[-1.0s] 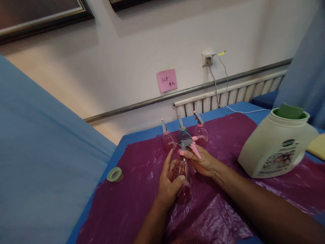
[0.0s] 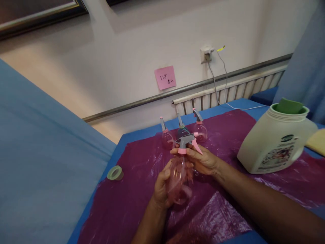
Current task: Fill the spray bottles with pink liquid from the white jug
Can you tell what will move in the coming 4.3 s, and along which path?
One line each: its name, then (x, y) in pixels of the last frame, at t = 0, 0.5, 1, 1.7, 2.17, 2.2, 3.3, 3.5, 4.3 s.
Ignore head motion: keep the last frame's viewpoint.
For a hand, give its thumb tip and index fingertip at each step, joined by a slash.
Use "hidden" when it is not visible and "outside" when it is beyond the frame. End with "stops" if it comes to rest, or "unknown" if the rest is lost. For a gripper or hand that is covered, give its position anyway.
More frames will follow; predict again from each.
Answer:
pink spray bottle with grey trigger head: (181, 172) (180, 174) (181, 165) (168, 158) (167, 164) (167, 164) (170, 160) (179, 161) (147, 149)
left hand: (171, 169)/(181, 159) (170, 169)/(183, 162) (186, 171)/(176, 155) (168, 162)/(156, 150) (158, 157)/(159, 155) (158, 157)/(159, 155) (179, 163)/(165, 151) (182, 165)/(168, 152) (153, 164)/(136, 157)
right hand: (184, 151)/(177, 149) (182, 154)/(178, 151) (177, 159)/(181, 150) (174, 175)/(171, 148) (175, 178)/(169, 155) (175, 178)/(169, 156) (181, 169)/(174, 149) (187, 163)/(179, 148) (147, 140)/(146, 140)

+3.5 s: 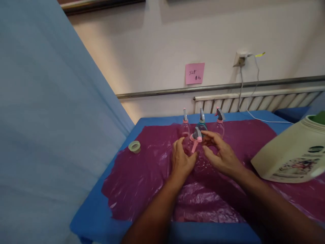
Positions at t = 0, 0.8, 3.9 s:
pink spray bottle with grey trigger head: (197, 145) (168, 130) (174, 127)
left hand: (194, 152)/(184, 138) (171, 143)/(158, 133) unknown
right hand: (204, 148)/(199, 134) (169, 123)/(167, 123) (182, 232)/(202, 224)

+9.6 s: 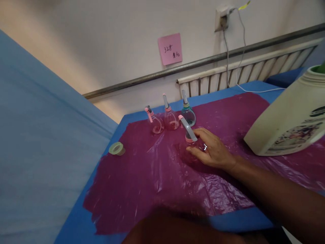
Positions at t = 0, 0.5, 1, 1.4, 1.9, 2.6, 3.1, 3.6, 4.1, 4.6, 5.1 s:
right hand: (188, 147)/(188, 140) (187, 146)/(188, 141) (186, 146)/(187, 140) (185, 152)/(183, 136) stops

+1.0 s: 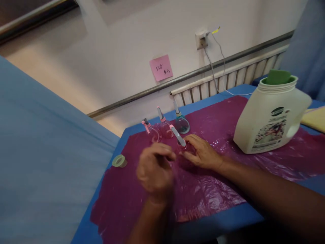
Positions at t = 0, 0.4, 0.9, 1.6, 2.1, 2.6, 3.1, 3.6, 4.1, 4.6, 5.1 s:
left hand: (140, 154)/(161, 152) (179, 146)/(179, 137) (183, 144)/(181, 140) (183, 143)/(182, 139) (183, 144)/(182, 139) (183, 144)/(184, 140) (183, 143)/(181, 139) (183, 142)/(182, 139) (182, 143)/(180, 139) (183, 144)/(178, 139) (182, 145)/(176, 139)
right hand: (181, 152)/(181, 146) (181, 158)/(179, 144) stops

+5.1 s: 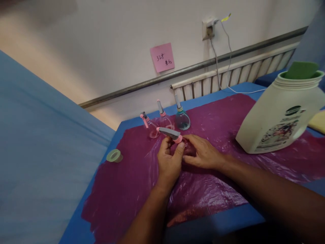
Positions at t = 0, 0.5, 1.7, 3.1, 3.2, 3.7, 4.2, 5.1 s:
left hand: (183, 142)/(177, 135) (181, 142)/(176, 137) (182, 143)/(180, 137) (182, 145)/(180, 137) (182, 144)/(180, 137) (183, 143)/(182, 138) stops
right hand: (183, 156)/(179, 140) (179, 162)/(178, 141) (185, 148)/(180, 141) stops

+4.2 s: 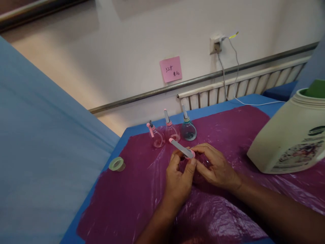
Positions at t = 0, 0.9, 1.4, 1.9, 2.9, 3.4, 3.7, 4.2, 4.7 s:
left hand: (193, 158)/(192, 151) (195, 159)/(192, 153) (195, 158)/(193, 153) (195, 158)/(193, 154) (195, 159)/(193, 153) (195, 159)/(193, 153) (195, 158)/(192, 153) (194, 159)/(190, 151) (187, 155)/(187, 148)

